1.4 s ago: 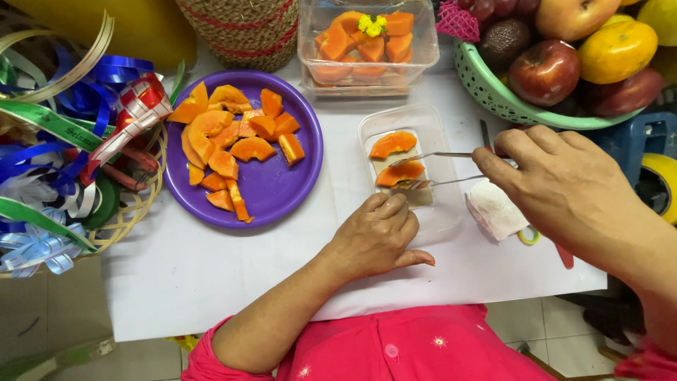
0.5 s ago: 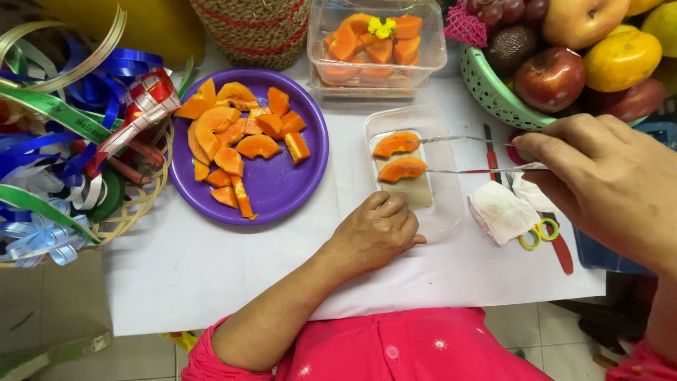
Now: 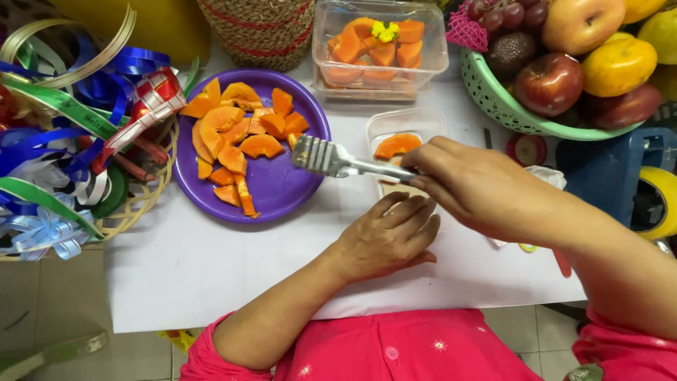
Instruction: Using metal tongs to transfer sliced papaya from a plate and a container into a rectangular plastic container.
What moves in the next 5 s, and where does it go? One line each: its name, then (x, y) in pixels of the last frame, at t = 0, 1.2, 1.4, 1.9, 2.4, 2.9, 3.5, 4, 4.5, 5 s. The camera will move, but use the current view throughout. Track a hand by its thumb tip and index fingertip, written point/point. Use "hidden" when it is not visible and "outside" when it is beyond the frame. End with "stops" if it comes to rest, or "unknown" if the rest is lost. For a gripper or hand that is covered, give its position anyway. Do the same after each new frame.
metal tongs: (362, 165) (282, 133) (280, 131) (271, 129) (256, 131) (251, 143) (412, 90) (476, 171) (467, 202) (465, 222)
arched yellow-orange papaya slice: (215, 123) (215, 123) (215, 123) (204, 131) (197, 130) (198, 141) (336, 75) (417, 185) (408, 198) (399, 201)
left hand: (442, 255)/(432, 220) (429, 234)/(426, 194) (432, 233)/(431, 187) (432, 232)/(430, 187) (433, 234)/(429, 190) (434, 233)/(429, 190) (393, 200)/(387, 159) (372, 182)/(363, 143) stops
right hand: (414, 185)/(407, 170) (314, 134)/(321, 132) (304, 130)/(316, 129) (301, 136)/(303, 134) (292, 139)/(291, 130) (286, 147)/(282, 140) (468, 113)/(445, 99) (537, 169)/(505, 163) (517, 218)/(499, 210) (505, 238)/(494, 233)

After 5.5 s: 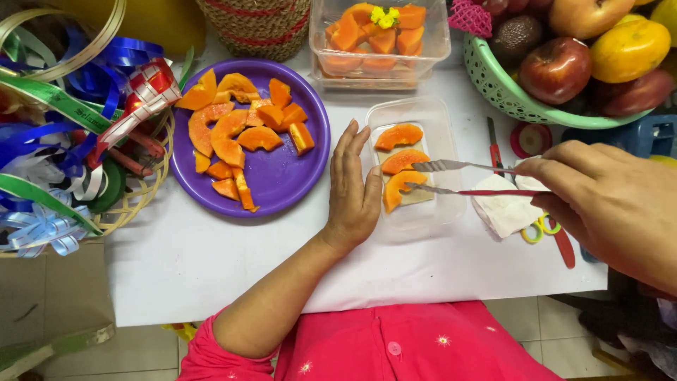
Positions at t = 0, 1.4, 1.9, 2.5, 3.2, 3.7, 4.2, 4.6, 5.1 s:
metal tongs: (481, 180) (470, 165) (450, 178) (446, 179) (456, 176) (450, 177) (480, 189) (526, 179) (539, 181)
curved papaya slice: (403, 160) (403, 160) (403, 160) (403, 160) (403, 160) (403, 160) (403, 160) (417, 156) (415, 157)
arched yellow-orange papaya slice: (401, 185) (404, 187) (404, 188) (406, 187) (409, 186) (410, 185) (414, 182) (423, 183) (426, 185)
left hand: (375, 168)/(366, 131) (373, 172)/(374, 134) (374, 172)/(374, 134) (374, 172)/(374, 134) (373, 172)/(375, 134) (375, 175)/(381, 135) (399, 185)/(401, 170) (426, 255)/(400, 215) (433, 264)/(407, 207)
right hand: (532, 199)/(519, 168) (530, 160)/(496, 146) (570, 261)/(490, 174) (554, 213)/(481, 169) (577, 266)/(503, 178) (582, 246)/(494, 170) (537, 197)/(518, 167) (596, 190)/(576, 164) (608, 197)/(588, 171)

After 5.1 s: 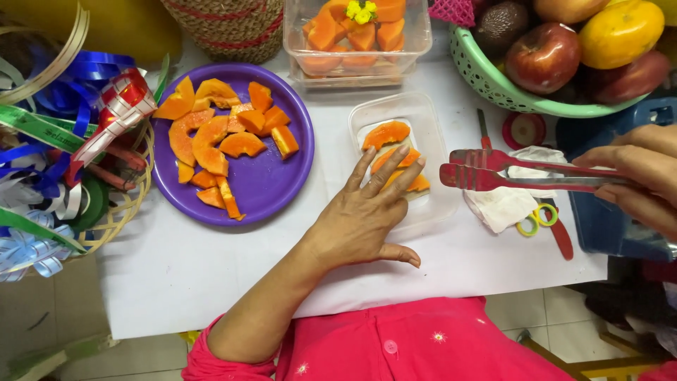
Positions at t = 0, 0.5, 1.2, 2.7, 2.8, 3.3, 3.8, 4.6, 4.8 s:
metal tongs: (529, 174) (512, 174) (462, 153) (466, 173) (466, 173) (449, 177) (446, 181) (450, 178) (459, 178)
arched yellow-orange papaya slice: (413, 183) (409, 185) (406, 182) (405, 180) (405, 180) (396, 183) stops
left hand: (421, 265)/(395, 207) (414, 260)/(389, 209) (417, 263)/(388, 203) (415, 259)/(384, 203) (417, 259)/(383, 203) (369, 166)/(359, 137) (363, 164)/(360, 129) (359, 166)/(365, 134) (359, 165)/(365, 133)
right hand: (600, 188)/(579, 161) (581, 189)/(559, 159) (503, 168)/(497, 145) (561, 209)/(506, 157) (565, 210)/(505, 156) (571, 217)/(488, 161) (526, 188)/(480, 169) (548, 194)/(491, 168) (556, 209)/(497, 164)

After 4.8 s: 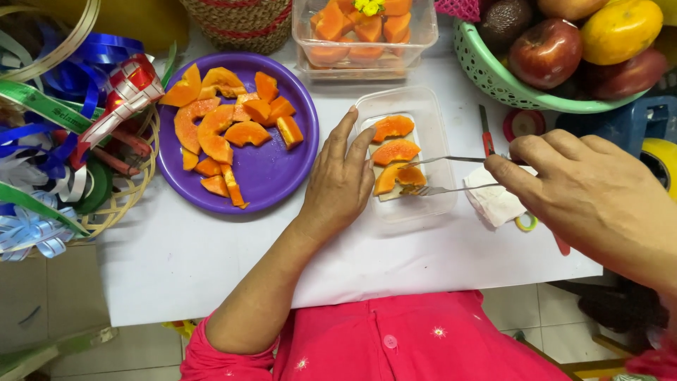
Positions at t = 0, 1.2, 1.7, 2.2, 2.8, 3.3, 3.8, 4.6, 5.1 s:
metal tongs: (462, 175) (464, 139) (445, 124) (444, 121) (445, 112) (444, 115) (445, 114) (461, 135) (455, 137)
right hand: (557, 206)/(500, 160) (519, 158)/(500, 127) (506, 127)/(480, 115) (501, 127)/(480, 111) (491, 120)/(479, 99) (495, 121)/(474, 104) (495, 117)/(473, 100) (506, 143)/(498, 119) (500, 147)/(492, 127)

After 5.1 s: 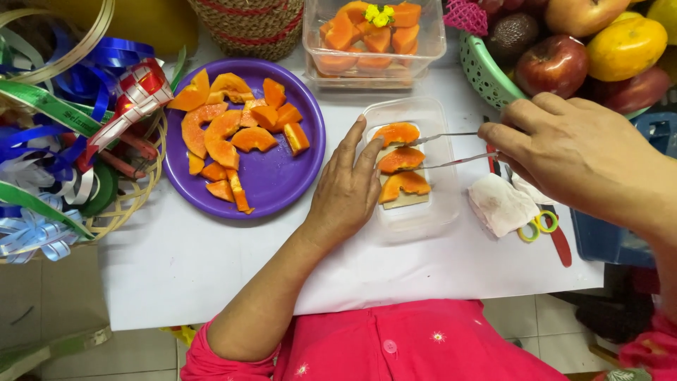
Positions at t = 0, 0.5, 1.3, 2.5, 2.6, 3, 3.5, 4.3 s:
metal tongs: (460, 148) (462, 147) (463, 175) (467, 173) (467, 172) (468, 172) (494, 172) (425, 135)
arched yellow-orange papaya slice: (404, 183) (404, 183) (405, 182) (405, 180) (405, 179) (403, 180) (372, 195) (372, 195)
left hand: (370, 171)/(380, 138) (369, 171)/(379, 138) (370, 172)/(380, 140) (370, 171)/(380, 139) (370, 172)/(381, 139) (370, 172)/(379, 140) (371, 171)/(379, 140) (375, 168)/(367, 127)
right hand: (505, 160)/(497, 140) (508, 161)/(496, 138) (511, 182)/(505, 165) (530, 194)/(499, 161) (532, 191)/(498, 159) (532, 188)/(510, 169) (540, 186)/(526, 154) (452, 180)/(426, 154)

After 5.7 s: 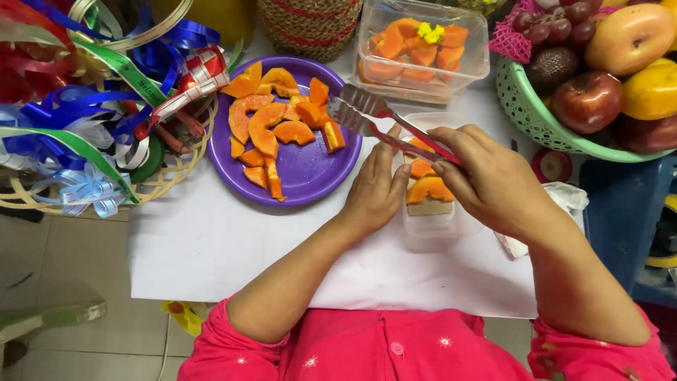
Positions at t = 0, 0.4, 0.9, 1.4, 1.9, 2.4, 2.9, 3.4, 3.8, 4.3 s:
metal tongs: (402, 133) (374, 144) (358, 139) (359, 132) (360, 136) (343, 137) (338, 134) (453, 148) (504, 199) (492, 199)
short curved papaya slice: (293, 131) (293, 131) (293, 131) (289, 131) (291, 131) (286, 132) (286, 130) (388, 135) (435, 207) (427, 213)
rectangular papaya chunk: (333, 137) (332, 138) (314, 164) stops
left hand: (409, 166)/(403, 129) (407, 169)/(403, 135) (408, 163)/(407, 155) (408, 165)/(401, 141) (410, 167)/(404, 139) (406, 168)/(400, 137) (408, 167)/(404, 141) (406, 166)/(405, 140) (405, 168)/(398, 127) (404, 170)/(396, 128)
right hand: (437, 164)/(430, 132) (403, 165)/(409, 153) (384, 157)/(401, 146) (396, 147)/(414, 146) (382, 136)/(409, 144) (372, 138)/(384, 148) (375, 134)/(373, 138) (519, 164)/(493, 153) (560, 199)/(532, 186) (532, 195)/(518, 187)

